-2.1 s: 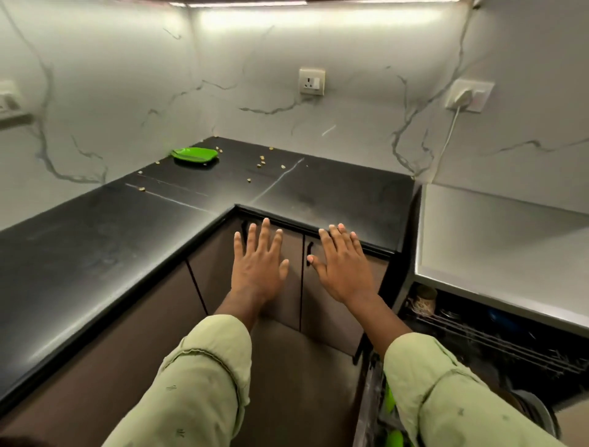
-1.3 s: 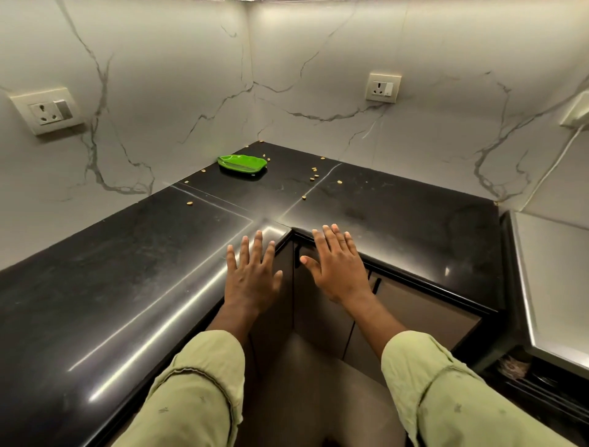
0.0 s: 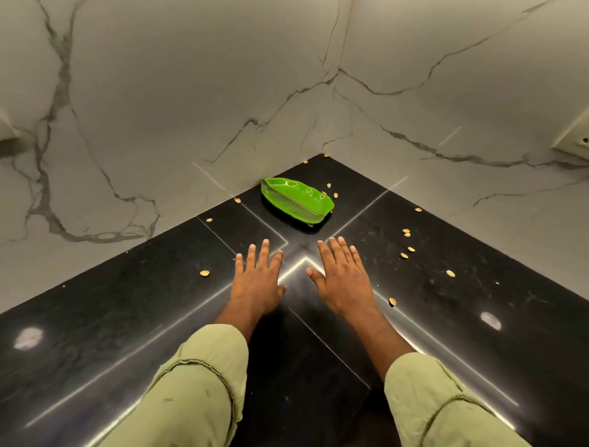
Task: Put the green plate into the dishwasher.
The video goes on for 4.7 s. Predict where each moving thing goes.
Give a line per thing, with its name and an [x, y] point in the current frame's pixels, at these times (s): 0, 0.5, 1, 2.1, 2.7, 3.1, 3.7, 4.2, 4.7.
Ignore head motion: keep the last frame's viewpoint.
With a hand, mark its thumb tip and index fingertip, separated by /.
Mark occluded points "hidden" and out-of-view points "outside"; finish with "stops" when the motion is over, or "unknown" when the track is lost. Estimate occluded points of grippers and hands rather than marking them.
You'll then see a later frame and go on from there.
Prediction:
green leaf-shaped plate: [297, 199] [297, 199] [297, 195] [322, 219] [373, 264] [415, 361] outside hidden hidden
left hand: [286, 282]/[279, 245] [274, 290]/[268, 247] [270, 291]/[274, 238] [270, 291]/[260, 238] [321, 323]/[306, 280] [325, 426]/[309, 366] outside outside unknown
right hand: [310, 266]/[321, 239] [290, 248]/[294, 224] [296, 219]/[294, 211] [344, 239]/[338, 244] [402, 308]/[399, 312] [454, 415]/[443, 409] outside unknown

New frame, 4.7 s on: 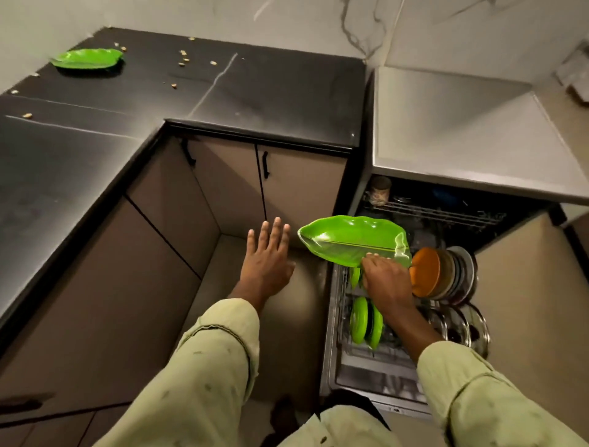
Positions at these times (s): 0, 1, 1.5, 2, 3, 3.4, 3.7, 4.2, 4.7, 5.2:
green leaf-shaped plate: [354, 241] [408, 245] [388, 246] [381, 244] [376, 245] [380, 247] [380, 247] [380, 247] [380, 247] hidden
left hand: [295, 260]/[285, 222] [361, 275]/[365, 255] [349, 276]/[356, 260] [345, 275]/[351, 259] [349, 277]/[351, 260] [349, 275]/[354, 258] [349, 270]/[353, 253] [366, 262]/[362, 239] [340, 225]/[331, 190] [242, 168]/[224, 122]
right hand: [375, 285]/[370, 273] [400, 292]/[400, 286] [386, 268]/[388, 271] [375, 263]/[380, 264] [371, 259]/[367, 263] [378, 268]/[381, 267] [370, 270]/[377, 266] [381, 258]/[385, 241] [359, 230]/[359, 203] [265, 160]/[263, 122]

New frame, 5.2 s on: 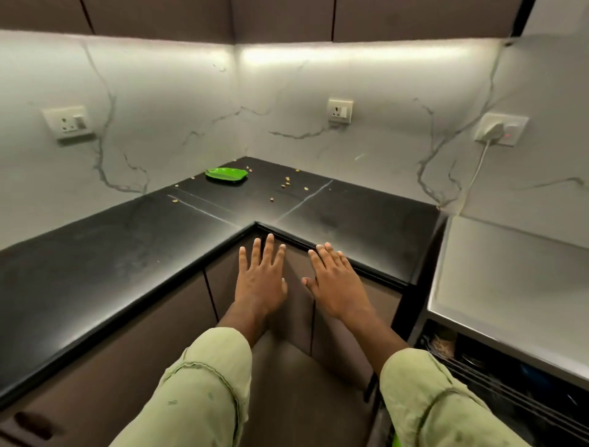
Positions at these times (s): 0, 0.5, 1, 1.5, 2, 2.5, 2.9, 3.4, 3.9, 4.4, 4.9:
green leaf-shaped plate: [226, 174] [226, 174] [226, 174] [226, 174] [226, 174] [226, 174] [225, 172] [225, 173] [227, 167] [240, 177] [254, 180]
left hand: [283, 276]/[281, 238] [220, 234]/[220, 203] [213, 214]/[211, 189] [220, 203]/[217, 184] [215, 188]/[212, 171] [215, 205]/[217, 186] [213, 204]/[219, 187] [213, 204]/[218, 187] [213, 204]/[218, 186] [216, 193]/[206, 182] [221, 200]/[214, 183]
right hand: [303, 275]/[311, 245] [245, 225]/[256, 201] [233, 204]/[241, 185] [234, 188]/[239, 174] [224, 171]/[228, 160] [221, 180]/[223, 170] [227, 180]/[227, 175] [226, 176]/[223, 173] [240, 171]/[237, 171] [253, 178]/[251, 181] [260, 184]/[258, 189]

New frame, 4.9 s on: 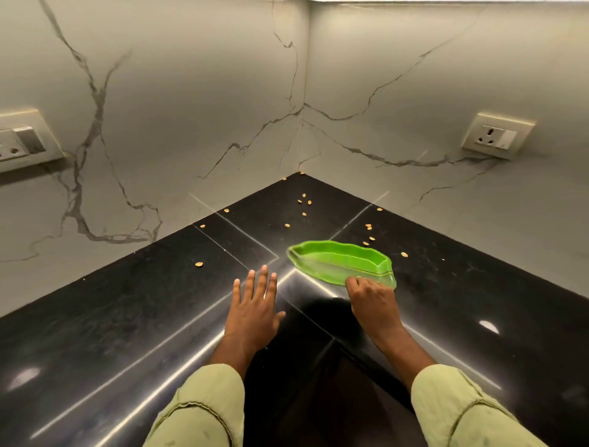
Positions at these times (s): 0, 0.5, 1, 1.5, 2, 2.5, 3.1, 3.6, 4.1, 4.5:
green leaf-shaped plate: [341, 264] [370, 345] outside outside hidden hidden outside outside outside outside
left hand: [284, 307]/[272, 269] [296, 399]/[284, 342] outside outside unknown
right hand: [363, 290]/[355, 293] [408, 398]/[401, 391] outside unknown

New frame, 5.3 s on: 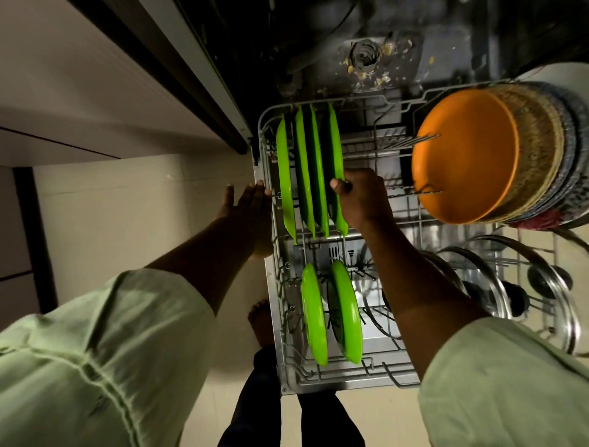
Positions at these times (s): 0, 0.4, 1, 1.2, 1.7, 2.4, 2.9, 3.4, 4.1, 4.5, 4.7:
lower dishwasher wire rack: [405, 230] [405, 230] [405, 230] [405, 230] [405, 230] [405, 230] [412, 248] [407, 201] [420, 184] [415, 173] [415, 165]
left hand: [266, 243]/[268, 186] [261, 242]/[264, 186] [296, 317]/[288, 259] [318, 361]/[311, 305] outside [396, 442]/[385, 408] [392, 377]/[371, 368] [388, 296]/[366, 273] [361, 258]/[358, 223] [354, 228]/[343, 191] [351, 216]/[342, 173]
right hand: [335, 178]/[349, 191] [355, 166]/[354, 179] [365, 287]/[379, 250] [389, 332]/[404, 283] outside/[489, 417] [504, 422]/[516, 385] [448, 356]/[494, 342] [441, 281]/[496, 263] [434, 249]/[495, 217] [441, 223]/[489, 179] [445, 209]/[489, 161]

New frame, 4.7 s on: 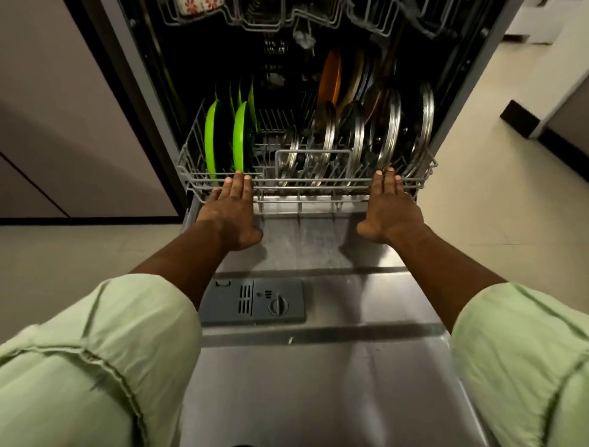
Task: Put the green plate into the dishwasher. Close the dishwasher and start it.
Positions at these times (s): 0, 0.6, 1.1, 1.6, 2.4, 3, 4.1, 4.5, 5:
lower dishwasher wire rack: [306, 155] [303, 138] [305, 133] [314, 139] stops
stainless steel dishwasher door: [322, 341] [322, 341] [322, 341] [322, 341] [322, 341] [322, 341] [322, 395] [324, 366] [357, 278]
left hand: [260, 226]/[246, 172] [263, 192]/[249, 145] [267, 178]/[252, 135] [266, 177]/[255, 137] [296, 368]/[280, 279] outside outside outside unknown
right hand: [362, 225]/[381, 169] [354, 193]/[369, 141] [352, 182]/[366, 133] [357, 186]/[367, 140] [371, 351]/[402, 266] outside outside outside unknown

